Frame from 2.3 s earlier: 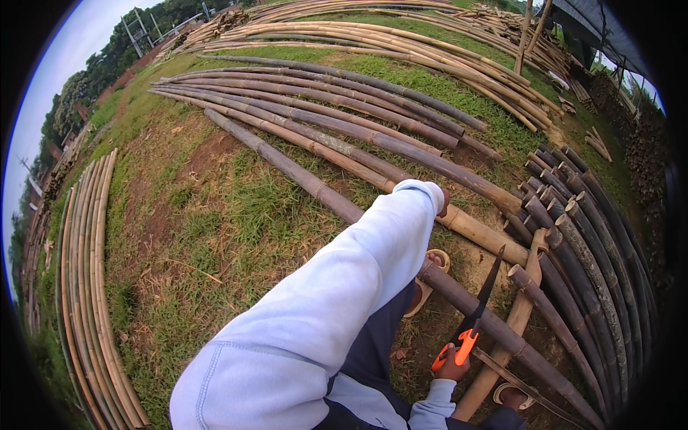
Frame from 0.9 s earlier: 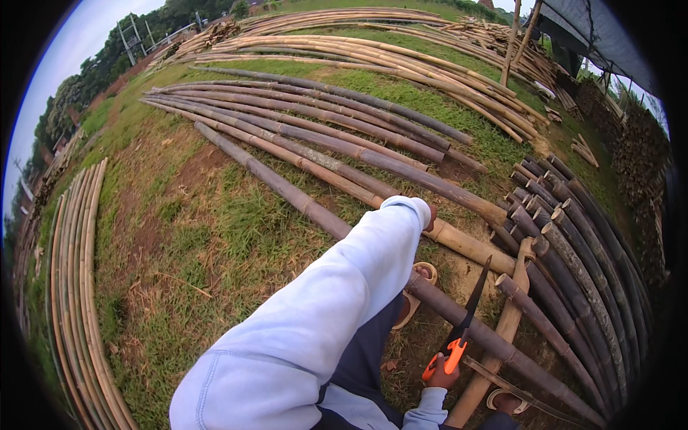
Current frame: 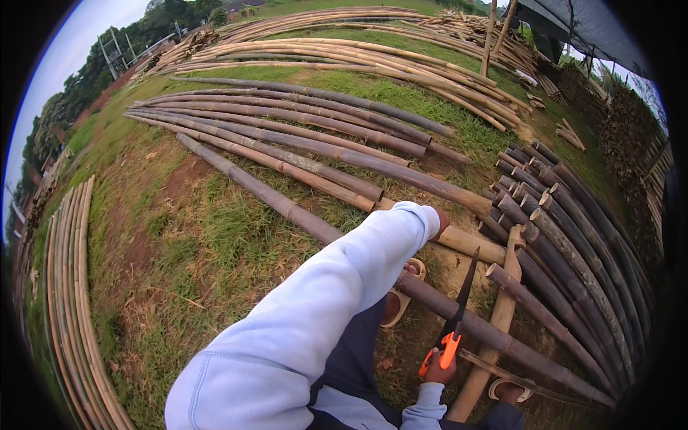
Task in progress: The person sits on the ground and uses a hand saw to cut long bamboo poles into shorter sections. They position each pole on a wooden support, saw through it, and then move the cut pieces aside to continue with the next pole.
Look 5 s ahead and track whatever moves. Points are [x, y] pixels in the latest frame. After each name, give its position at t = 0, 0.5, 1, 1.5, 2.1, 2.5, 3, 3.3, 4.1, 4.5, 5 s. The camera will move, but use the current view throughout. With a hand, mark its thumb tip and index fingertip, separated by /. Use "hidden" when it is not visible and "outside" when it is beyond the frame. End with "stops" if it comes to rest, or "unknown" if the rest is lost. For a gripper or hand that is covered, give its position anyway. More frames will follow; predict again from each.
hand saw with orange handle: [454, 326] [456, 326] [449, 355] [448, 352] [437, 376] [449, 346] [450, 347] [457, 322] [439, 375] [453, 337] [455, 332]
left hand: [434, 239]/[436, 230] [416, 305]/[424, 285] [418, 309]/[426, 294] stops
right hand: [436, 348]/[439, 351] [437, 349]/[441, 353] [420, 385]/[425, 386] [421, 380]/[429, 376] [411, 402]/[421, 397] [422, 375]/[428, 373] [422, 376]/[428, 375] [431, 353]/[435, 354] [412, 404]/[420, 398] [423, 367]/[428, 368] [425, 366]/[431, 364]

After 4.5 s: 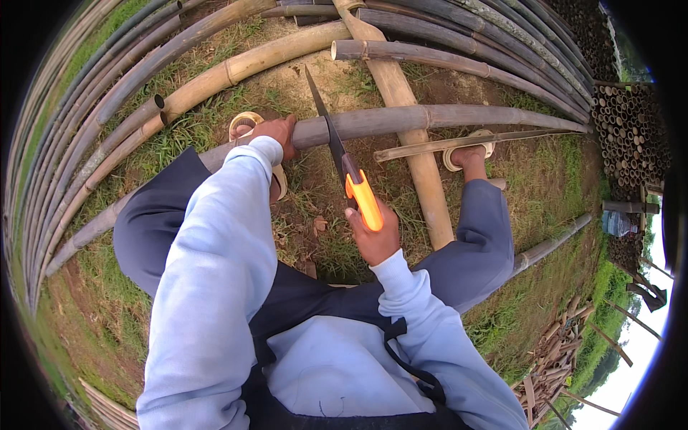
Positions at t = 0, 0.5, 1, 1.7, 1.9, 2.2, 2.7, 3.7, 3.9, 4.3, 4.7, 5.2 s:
hand saw with orange handle: [346, 163] [344, 155] [345, 159] [370, 220] [334, 134] [368, 219] [385, 186] [510, 238] [522, 235] [580, 274] stops
purplish-brown bamboo section: [444, 115] [444, 115] [444, 115] [444, 115] [444, 115] [444, 115] [444, 115] [461, 113] [465, 107] [477, 64] [444, 64] [452, 28]
left hand: [295, 152]/[290, 126] [295, 153]/[288, 127] [295, 149]/[290, 126] [295, 151]/[289, 126] [295, 150]/[289, 125] [295, 150]/[288, 127] [295, 151]/[287, 124] [342, 143]/[338, 106] [335, 128]/[333, 94] [256, 59]/[269, 6] [209, 100]/[221, 29] [322, 41]/outside
right hand: [349, 216]/[355, 210] [349, 212]/[355, 203] [349, 215]/[355, 208] [373, 264]/[377, 245] [340, 186]/[347, 184] [368, 258]/[373, 247] [396, 258]/[399, 242] [446, 268]/[452, 265] [467, 258]/[473, 254] [527, 114]/[507, 121] [511, 68]/[493, 66] [551, 75]/[541, 71]

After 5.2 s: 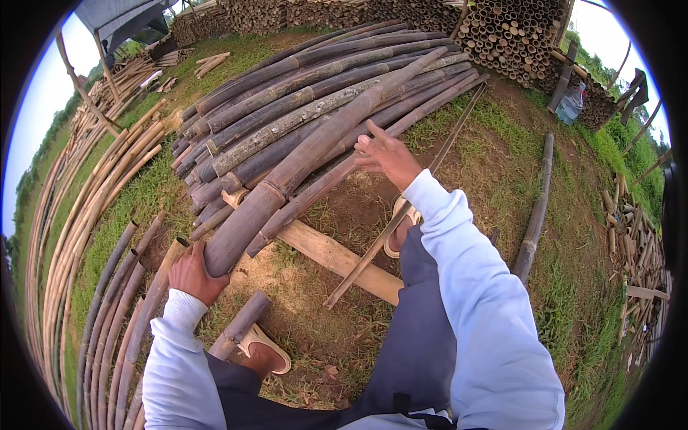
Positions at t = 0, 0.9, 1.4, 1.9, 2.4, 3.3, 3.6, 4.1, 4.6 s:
purplish-brown bamboo section: [314, 148] [291, 107] stops
dark gray bamboo section: [220, 349] [220, 349] [220, 349] [174, 411] [174, 410] [253, 354] [277, 334] [274, 331] [281, 308]
left hand: [221, 275]/[200, 245] [182, 363]/[174, 347] [241, 425]/[207, 426] [242, 426]/[207, 422] [242, 418]/[206, 414] [249, 429]/[225, 424] [227, 411]/[198, 397] [222, 402]/[199, 378] [208, 422]/[178, 406]
right hand: [364, 140]/[372, 129] [450, 236]/[440, 209] [257, 269]/[247, 257] [275, 311]/[250, 293] [272, 301]/[253, 289] [399, 210]/[380, 196] [395, 193]/[379, 180] [276, 350]/[247, 326] [369, 241]/[346, 225]

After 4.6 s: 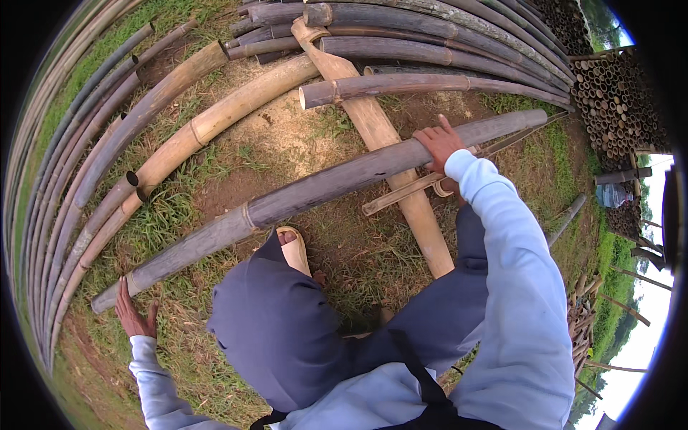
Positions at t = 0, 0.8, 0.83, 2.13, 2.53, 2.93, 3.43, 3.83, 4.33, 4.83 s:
dark gray bamboo section: [317, 188] [360, 191] [357, 189] [391, 154] [429, 119] [418, 123] stops
thin bamboo measuring strip: [478, 156] [478, 156] [478, 156] [478, 156] [478, 156] [460, 164] [478, 156] [468, 165] [476, 158] [486, 153]
left hand: [152, 302]/[122, 278] [177, 304]/[155, 271] [176, 307]/[153, 272] [186, 261]/[173, 229] [323, 166]/[310, 132] [313, 175]/[308, 134] [331, 206]/[325, 193] [280, 233]/[270, 221] [295, 223]/[284, 212] [326, 203]/[316, 192]
right hand: [430, 164]/[419, 134] [415, 183]/[420, 190] [413, 184]/[406, 196] [452, 127]/[449, 135] [464, 177]/[476, 182] [414, 172]/[423, 181] [411, 156]/[413, 162] [436, 156]/[438, 157] [445, 146]/[445, 148] [457, 134]/[459, 140]

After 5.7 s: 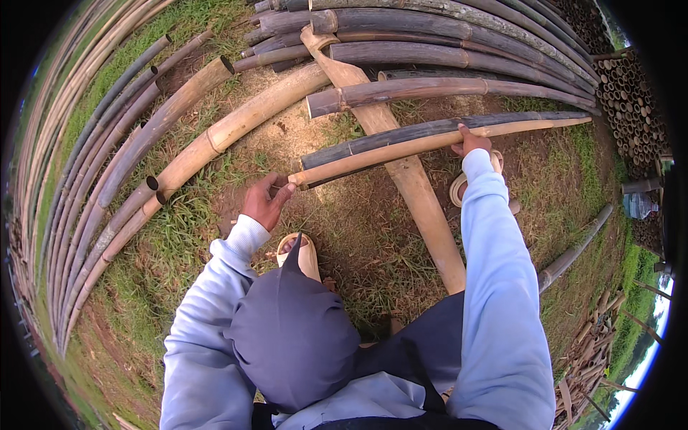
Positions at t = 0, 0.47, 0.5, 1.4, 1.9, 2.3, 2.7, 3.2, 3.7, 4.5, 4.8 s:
dark gray bamboo section: [428, 129] [428, 129] [428, 129] [429, 143] [415, 154] [435, 35] outside stops
thin bamboo measuring strip: [432, 142] [454, 164] [453, 173] [464, 179] stops
left hand: [294, 186]/[287, 184] [291, 182]/[279, 171] [293, 183]/[278, 167] [279, 222]/[268, 185] [268, 229]/[257, 207] [318, 87]/[310, 43] [456, 63]/[473, 45] [232, 265]/[229, 252] [217, 255]/[222, 250] [238, 321]/[202, 305] [349, 335]/[325, 324]
right hand: [458, 122]/[464, 137] [466, 150]/[473, 156] [466, 158]/[472, 163] [455, 136]/[448, 139] [452, 146]/[452, 142] [548, 63]/[528, 57] [592, 252]/[587, 239] [496, 237]/[504, 221] [451, 244]/[451, 226] [449, 237]/[445, 218] [449, 240]/[446, 223]

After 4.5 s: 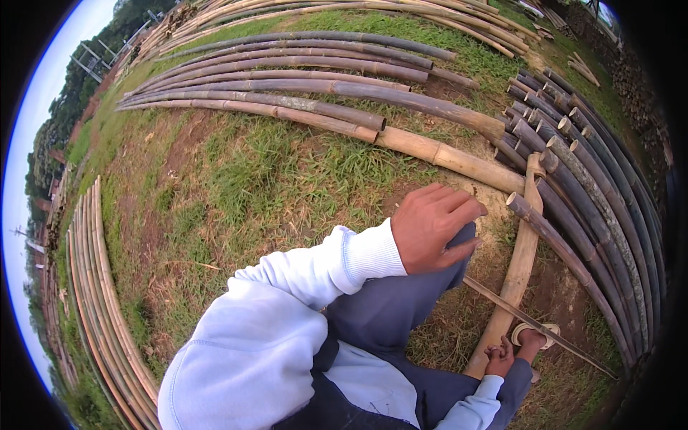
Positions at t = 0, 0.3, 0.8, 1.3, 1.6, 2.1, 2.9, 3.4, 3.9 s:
long pinkish-tan bamboo pole: [245, 107] [245, 107] [245, 107] [245, 107] [245, 107] [235, 143] [226, 151] [292, 157] [375, 172]
left hand: [471, 239]/[477, 212] [508, 295]/[517, 274] [412, 172]/[409, 164] [372, 145]/[371, 140] [373, 138]/[376, 134] [345, 197]/[353, 181] [310, 202]/[314, 189] [429, 236]/[429, 226] [534, 262]/[536, 246]
right hand: [495, 349]/[503, 336] [494, 350]/[501, 339] [493, 352]/[500, 343] [502, 351]/[504, 345] [505, 348]/[507, 345] [514, 345]/[518, 341] [519, 346]/[523, 342] [538, 275]/[546, 260] [515, 309]/[528, 298]

